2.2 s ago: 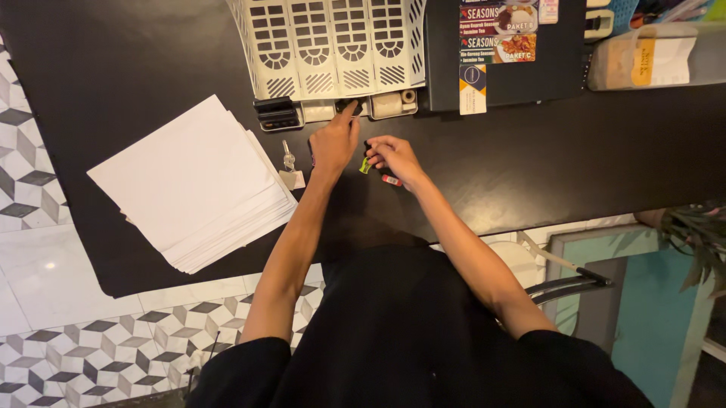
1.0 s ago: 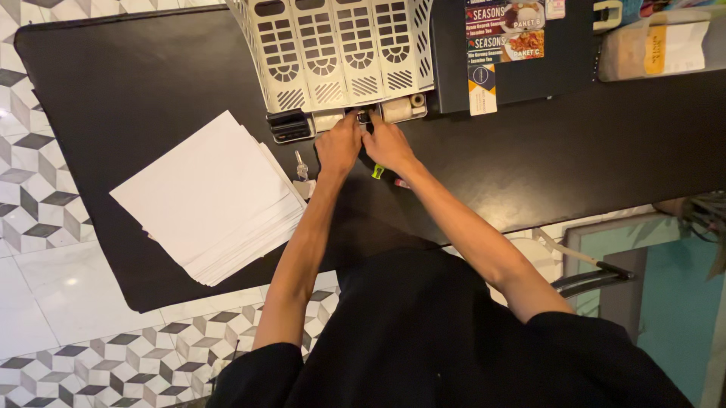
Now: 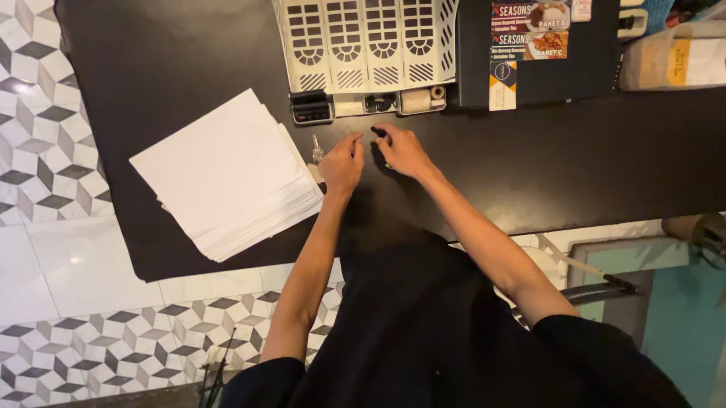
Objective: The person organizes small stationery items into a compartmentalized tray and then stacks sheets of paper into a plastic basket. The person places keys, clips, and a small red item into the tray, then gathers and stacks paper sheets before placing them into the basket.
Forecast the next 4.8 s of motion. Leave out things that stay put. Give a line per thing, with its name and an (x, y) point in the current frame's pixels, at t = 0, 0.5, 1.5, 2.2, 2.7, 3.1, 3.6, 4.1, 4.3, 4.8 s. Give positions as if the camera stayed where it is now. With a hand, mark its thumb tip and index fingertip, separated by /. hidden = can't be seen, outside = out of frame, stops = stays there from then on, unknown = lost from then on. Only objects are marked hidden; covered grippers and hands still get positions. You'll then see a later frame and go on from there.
silver keys on a ring: (316, 150) (316, 150) (316, 150) (324, 154) (329, 149) (331, 153) (338, 175) (353, 162) (362, 153) (366, 143)
left hand: (359, 140)/(360, 134) (343, 176)/(343, 169) (337, 189)/(333, 182) (334, 162)/(317, 150) (322, 153)/(320, 148) (330, 156)/(326, 151) (343, 168)/(339, 161) (351, 155)/(346, 149) (352, 144)/(346, 136) (362, 128)/(360, 124)
right hand: (380, 141)/(378, 128) (387, 165)/(383, 156) (409, 184)/(402, 175) (403, 191)/(399, 183) (393, 193)/(389, 185) (384, 196)/(381, 188) (379, 176)/(379, 164) (350, 168)/(352, 150) (370, 156)/(368, 152) (377, 150)/(376, 143)

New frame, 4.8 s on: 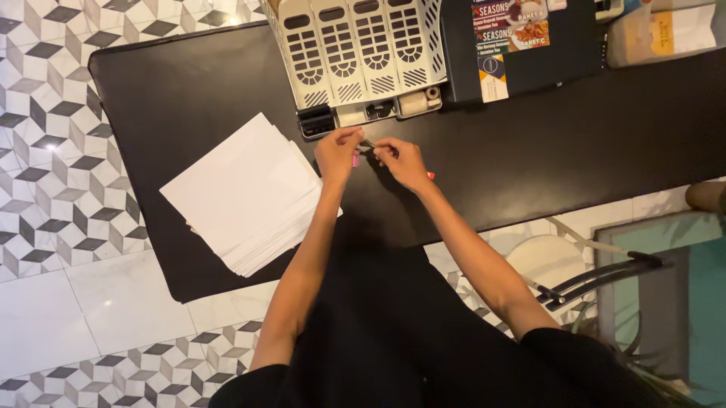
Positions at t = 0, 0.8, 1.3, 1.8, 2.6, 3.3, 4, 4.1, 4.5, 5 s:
silver keys on a ring: (365, 145) (379, 114) (376, 109) (381, 107) stops
small red and white item: (430, 176) (430, 176) (430, 176) (430, 176) (430, 176) (430, 176) (430, 176) (429, 170) (421, 176) (385, 177)
left hand: (360, 132)/(358, 129) (374, 129)/(371, 121) (378, 138)/(375, 126) (385, 136)/(380, 112) (380, 138)/(379, 111) (375, 149)/(375, 135) (354, 186)/(353, 173) (353, 189)/(352, 176) (362, 192)/(360, 179) (383, 170)/(380, 160)
right hand: (377, 151)/(376, 145) (390, 122)/(387, 122) (384, 117)/(382, 115) (388, 116)/(383, 115) (389, 130)/(390, 115) (405, 148)/(400, 143) (427, 181)/(438, 160) (426, 181)/(436, 161) (426, 176)/(428, 170) (388, 179)/(389, 168)

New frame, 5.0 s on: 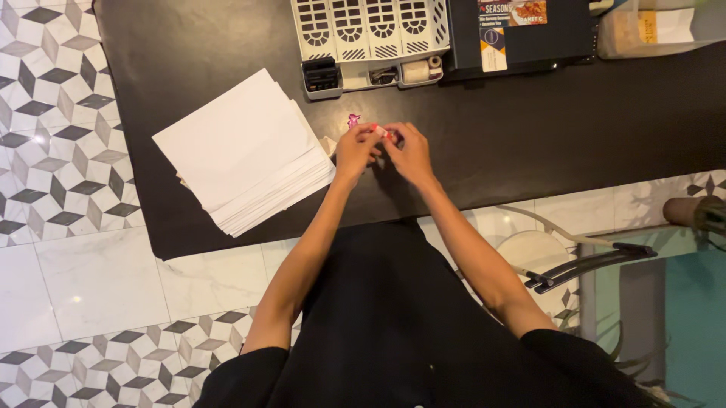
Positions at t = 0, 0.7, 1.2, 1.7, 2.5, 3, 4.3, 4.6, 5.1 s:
small red and white item: (382, 131) (372, 113) (369, 104) (364, 80) (351, 73) stops
pink clip: (354, 120) (354, 120) (354, 120) (354, 120) (354, 120) (354, 120) (354, 120) (354, 120) (358, 134)
left hand: (380, 132)/(377, 126) (365, 112)/(363, 103) (359, 110)/(360, 106) (345, 125)/(351, 120) (339, 129)/(345, 126) (337, 129)/(344, 125) (346, 131)/(351, 127) (355, 135)/(353, 120) (365, 146)/(371, 125)
right hand: (385, 139)/(386, 128) (373, 121)/(378, 111) (373, 114)/(376, 104) (369, 95)/(370, 83) (352, 91)/(352, 81) (354, 91)/(360, 82) (407, 125)/(410, 116) (408, 146)/(412, 126) (409, 155)/(414, 134)

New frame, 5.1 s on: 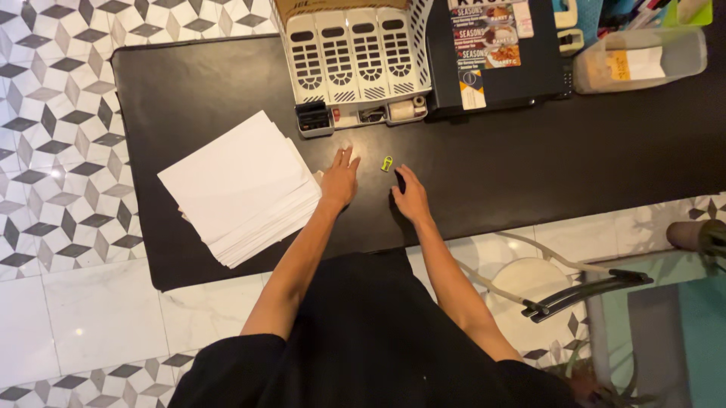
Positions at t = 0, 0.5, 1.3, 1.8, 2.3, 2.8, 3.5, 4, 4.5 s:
pink clip: (344, 167) (347, 181) (363, 175) (362, 163) (352, 127) (346, 125) stops
left hand: (351, 180)/(357, 160) (345, 183)/(348, 176) (359, 167)/(362, 171) (358, 157)/(360, 163) (353, 174)/(347, 152) (355, 181)/(345, 152) stops
right hand: (394, 187)/(399, 168) (394, 187)/(399, 169) (381, 173)/(383, 159) (365, 163)/(363, 159) (358, 130)/(363, 127) (351, 128)/(357, 126) (357, 130)/(355, 127) (346, 127)/(356, 126) (352, 130)/(354, 122)

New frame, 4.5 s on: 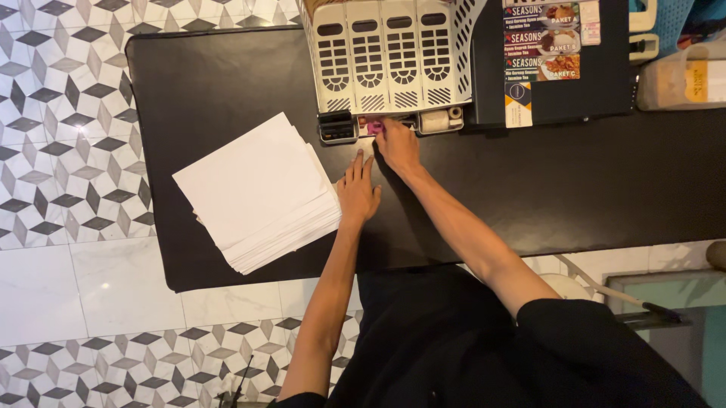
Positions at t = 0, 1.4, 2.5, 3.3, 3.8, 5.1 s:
lime green clip: hidden hidden (414, 182) (402, 164) (386, 155) (380, 127)
left hand: (380, 189)/(370, 156) (382, 192)/(370, 157) (382, 191)/(371, 156) (382, 193)/(372, 156) (376, 158)/(377, 155) (378, 166)/(374, 152)
right hand: (380, 133)/(382, 123) (377, 147)/(377, 127) (420, 188)/(412, 169) (401, 170)/(409, 160) (384, 161)/(391, 158) (389, 130)/(393, 131)

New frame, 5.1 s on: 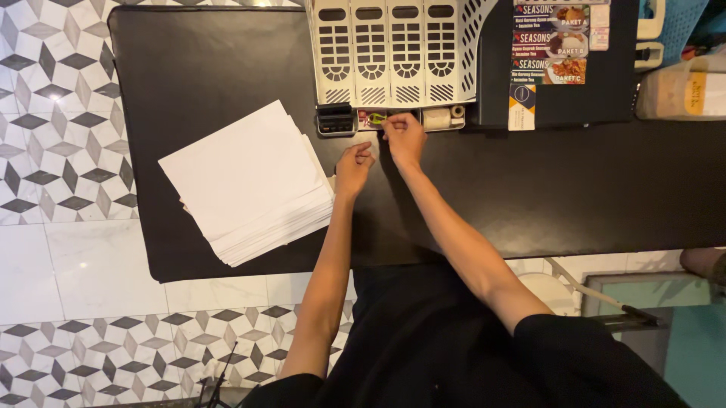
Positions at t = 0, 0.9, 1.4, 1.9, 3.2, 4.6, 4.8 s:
sheaf of white paper: (245, 179) (245, 179) (245, 179) (245, 179) (249, 190) (240, 225) (298, 241)
left hand: (372, 158)/(368, 143) (371, 158)/(369, 145) (368, 158)/(369, 145) (360, 164)/(366, 151) (219, 231)/(208, 233) (193, 217)/(195, 212) (235, 228)/(235, 225)
right hand: (385, 121)/(389, 122) (382, 119)/(385, 118) (388, 125)/(388, 125) (381, 151)/(381, 149) (324, 178)/(332, 159) (336, 186)/(368, 131) (347, 197)/(372, 147)

